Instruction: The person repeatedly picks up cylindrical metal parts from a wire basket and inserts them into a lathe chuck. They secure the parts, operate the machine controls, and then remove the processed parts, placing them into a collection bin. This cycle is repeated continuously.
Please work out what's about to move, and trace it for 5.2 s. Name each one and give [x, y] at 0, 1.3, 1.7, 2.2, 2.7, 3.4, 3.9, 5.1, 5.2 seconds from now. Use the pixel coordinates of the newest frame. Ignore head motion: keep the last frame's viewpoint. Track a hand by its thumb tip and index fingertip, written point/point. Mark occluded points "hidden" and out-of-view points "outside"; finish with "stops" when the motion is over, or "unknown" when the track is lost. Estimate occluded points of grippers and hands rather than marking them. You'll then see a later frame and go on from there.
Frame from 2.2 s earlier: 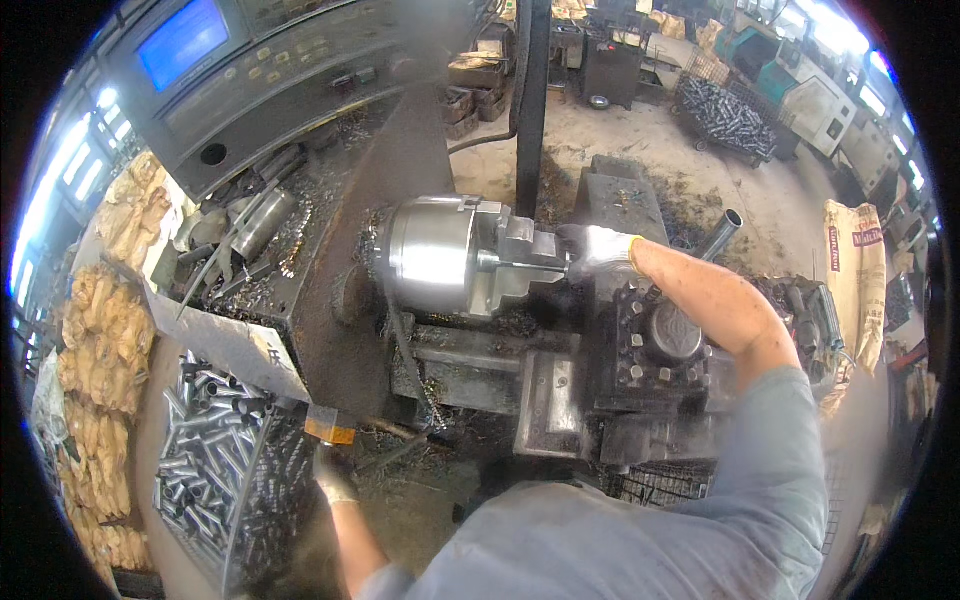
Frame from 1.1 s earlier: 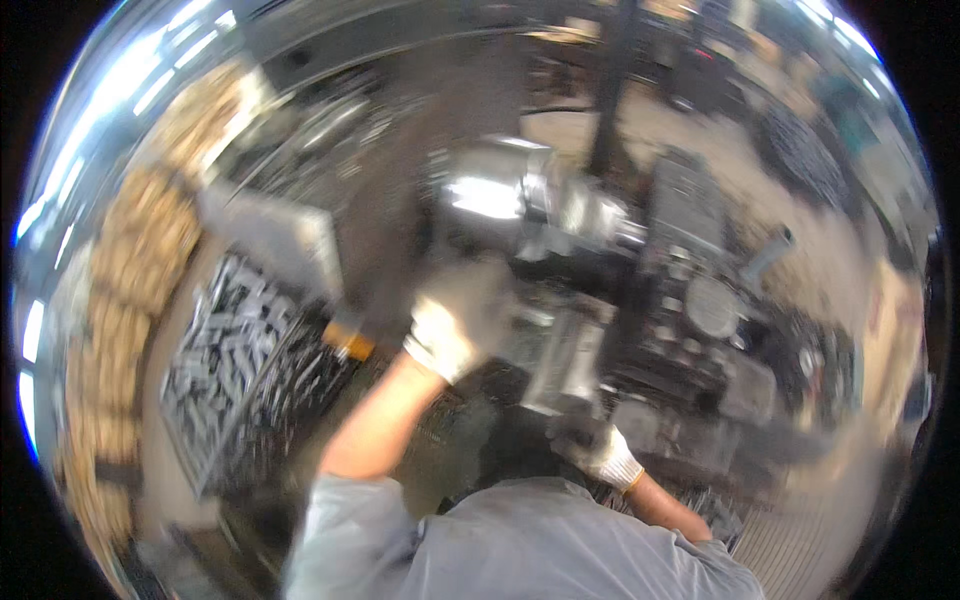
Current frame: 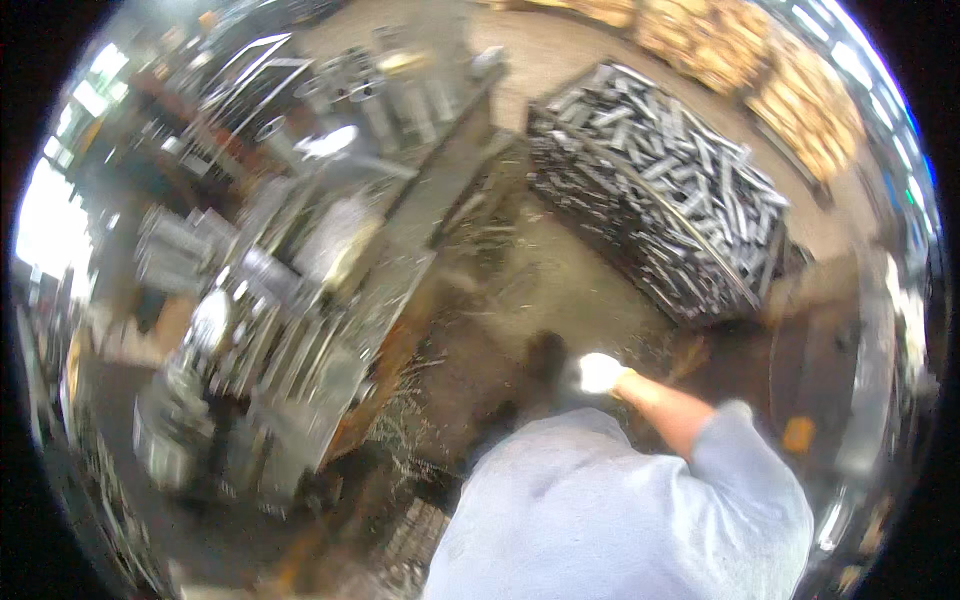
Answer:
flared steel tube: [200, 352] [200, 352] [200, 352] [200, 352] [200, 352] [207, 342] [218, 320] [325, 421] [320, 390]
flared steel tube: hidden [562, 144] [600, 130] [460, 429] [258, 423] [258, 407] stops
flared steel tube: hidden [682, 127] [678, 142] [531, 189] [201, 212] [193, 237] stops
steel split sleeve half: hidden hidden hidden hidden hidden hidden [229, 310] [305, 432] [305, 432]
left hand: [285, 535]/[279, 546] [578, 163]/[565, 169] [610, 148]/[589, 153] [481, 428]/[456, 429] [295, 404]/[271, 405] [184, 422]/[146, 409] [176, 414]/[148, 388] [297, 463]/[302, 445] [298, 454]/[292, 444]
right hand: [576, 386]/[573, 379] [673, 130]/[689, 130] [668, 145]/[671, 148] [534, 217]/[527, 206] [205, 229]/[207, 210] [219, 338]/[212, 325] [243, 291]/[229, 277] [364, 431]/[350, 415] [334, 388]/[326, 375]

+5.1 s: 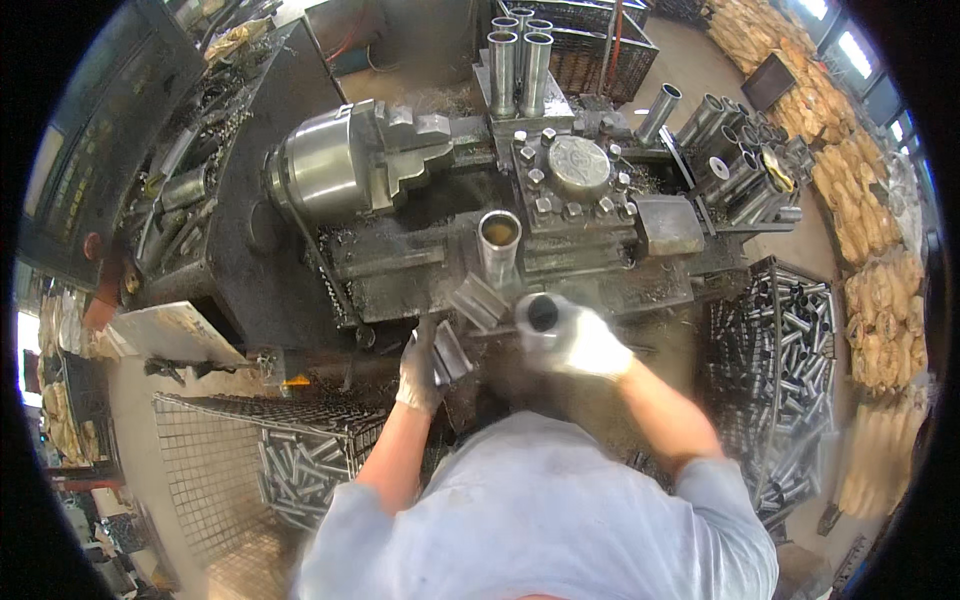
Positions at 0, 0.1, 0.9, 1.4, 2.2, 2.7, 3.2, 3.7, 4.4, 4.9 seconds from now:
flared steel tube: [540, 322] [584, 305] [585, 282] [585, 282] [585, 282] [585, 282] [585, 282] [587, 293] outside outside
flared steel tube: [499, 250] [499, 250] [410, 324] [441, 131] [469, 145] [468, 142] [468, 142] [468, 142] hidden hidden
steel split sleeve half: [449, 352] [449, 345] [395, 329] [436, 158] hidden hidden hidden hidden hidden hidden
steel split sleeve half: [480, 301] [480, 301] [457, 289] [432, 129] hidden hidden hidden hidden hidden hidden
left hand: [433, 313]/[447, 304] [453, 311]/[440, 294] [349, 297]/[400, 278] [471, 237]/[457, 226] [281, 412]/[299, 411] [236, 386]/[218, 387] [143, 197]/[110, 185] [460, 487]/[455, 488] [569, 563]/[576, 555] [686, 557]/[694, 544]
right hand: [534, 354]/[529, 330] [557, 305]/[563, 290] [465, 301]/[469, 295] [505, 156]/[477, 96] [499, 169]/[499, 153] [610, 126]/[607, 114] [692, 280]/[690, 255] [596, 316]/[592, 274] [438, 591]/[404, 590] outside

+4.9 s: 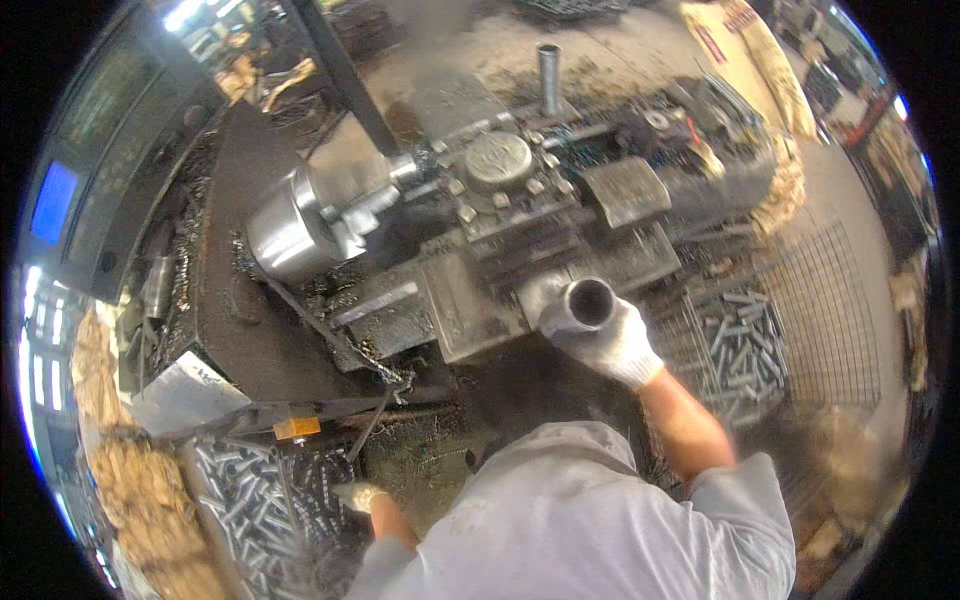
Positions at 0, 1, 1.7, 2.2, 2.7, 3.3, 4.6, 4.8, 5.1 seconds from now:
flared steel tube: [405, 174] [405, 174] [415, 168] [414, 219] [540, 323] hidden hidden hidden hidden
flared steel tube: [578, 309] [561, 281] [561, 281] [561, 281] [561, 281] [518, 332] [407, 170] [417, 170] [390, 172]
steel split sleeve half: hidden hidden hidden [436, 229] [468, 341] [458, 373] hidden hidden hidden
steel split sleeve half: hidden hidden hidden [296, 252] [320, 307] [320, 307] hidden hidden hidden
left hand: [341, 471]/[336, 475] [337, 275]/[289, 240] [307, 212]/[282, 184] [416, 250]/[386, 205] [443, 320]/[462, 311] [432, 336]/[457, 332] [368, 425]/[372, 421] [314, 461]/[329, 450] [308, 453]/[317, 444]
right hand: [557, 340]/[572, 296] [460, 90]/[464, 88] [451, 176]/[455, 165] [449, 270]/[471, 228] [581, 377]/[587, 352] [513, 334]/[507, 293] [443, 186]/[428, 166] [457, 184]/[455, 165] [422, 185]/[401, 162]

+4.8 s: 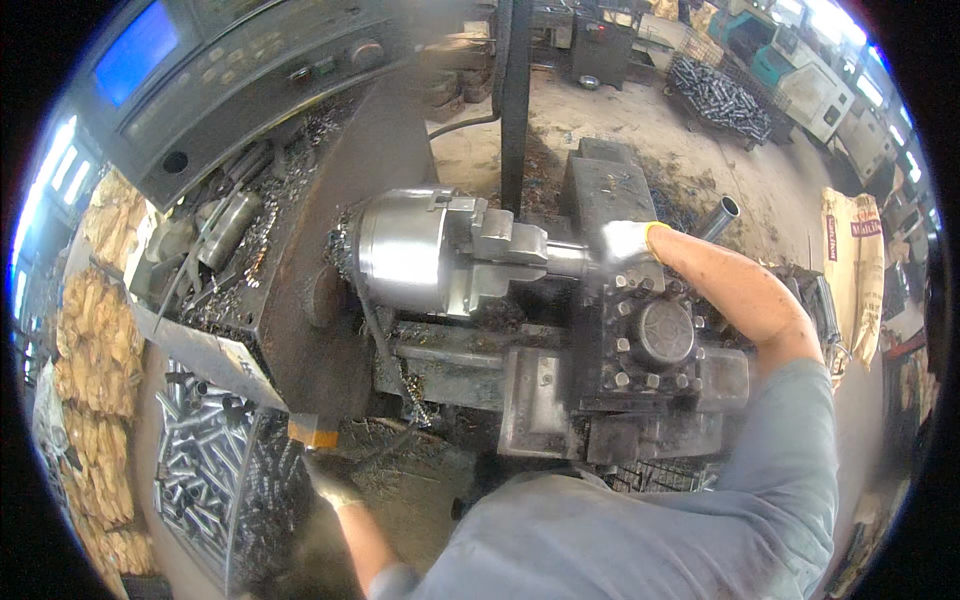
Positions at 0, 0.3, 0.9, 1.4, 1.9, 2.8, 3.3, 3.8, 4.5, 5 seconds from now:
flared steel tube: [561, 258] [538, 248] [559, 263] [559, 263] hidden hidden hidden hidden hidden hidden
left hand: [304, 451]/[324, 448] [303, 442]/[315, 438] [317, 223]/[290, 179] [451, 348]/[438, 326] outside outside outside outside unknown
right hand: [587, 290]/[590, 264] [558, 274]/[543, 232] [645, 433]/[648, 397] [538, 491]/[531, 466] [403, 584]/[389, 573] outside unknown

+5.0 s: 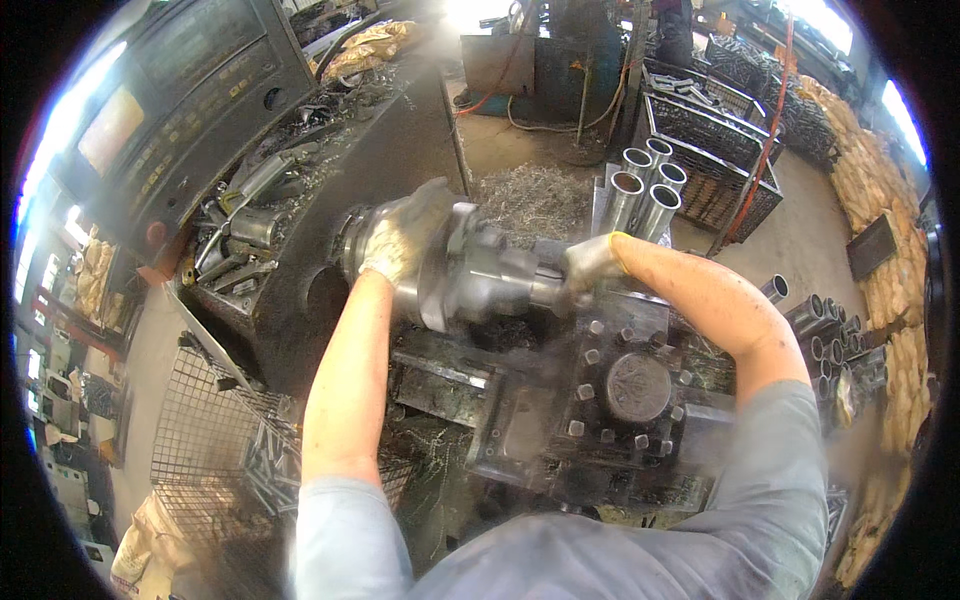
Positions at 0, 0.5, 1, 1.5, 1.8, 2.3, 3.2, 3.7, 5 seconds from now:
flared steel tube: [547, 280] [598, 286] [495, 456] [611, 480] [600, 491] stops
flared steel tube: [655, 216] [655, 216] [655, 216] [655, 216] [655, 216] [651, 237] [470, 431] [593, 267] [554, 288]
steel split sleeve half: hidden [616, 300] [492, 458] [469, 450] [434, 463] [438, 421] [462, 411] [599, 278] hidden
steel split sleeve half: hidden [630, 278] [515, 455] [519, 443] [519, 443] [519, 443] [485, 406] [602, 260] hidden
left hand: [445, 202]/[438, 187] [408, 260]/[408, 224] [509, 440]/[511, 422] [457, 406]/[497, 419] [400, 418]/[454, 419] [460, 437]/[453, 375] [402, 390]/[465, 378] [430, 282]/[457, 227] [290, 419]/[292, 420]
right hand: [559, 321]/[567, 304] [626, 344]/[653, 298] [493, 497]/[516, 486] [572, 486]/[588, 471] [672, 450]/[681, 428] [639, 228]/[661, 217] [446, 457]/[480, 438] [631, 281]/[624, 248] [610, 288]/[627, 246]

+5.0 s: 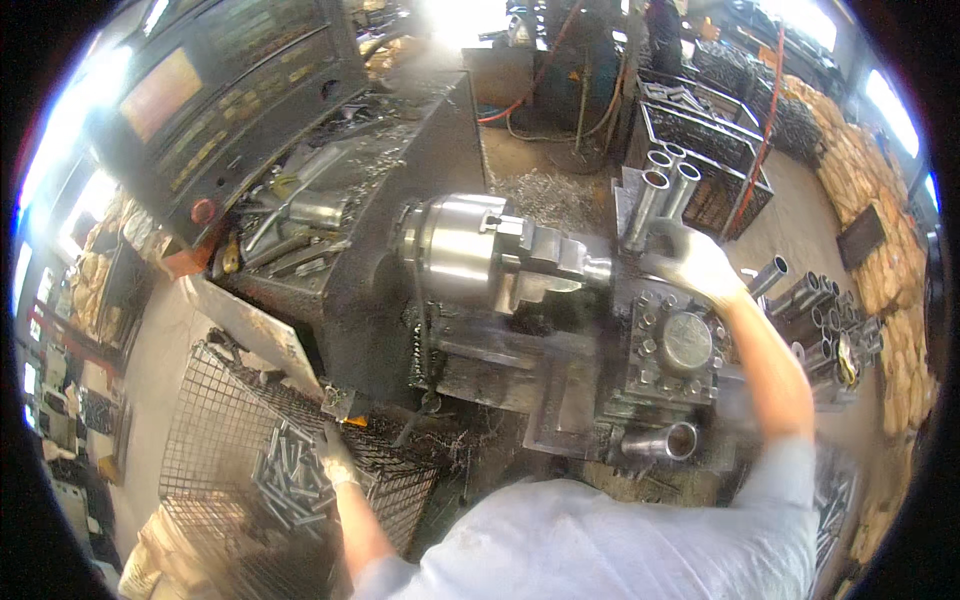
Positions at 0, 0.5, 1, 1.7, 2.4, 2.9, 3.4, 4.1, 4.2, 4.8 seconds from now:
flared steel tube: [658, 442] [658, 442] [657, 442] outside outside hidden hidden hidden hidden hidden
left hand: [325, 420]/[325, 422] [273, 189]/[238, 160] [502, 528]/[492, 518] outside outside outside unknown
right hand: [649, 266]/[656, 232] [747, 433]/[752, 414] [657, 465]/[672, 415] outside outside unknown

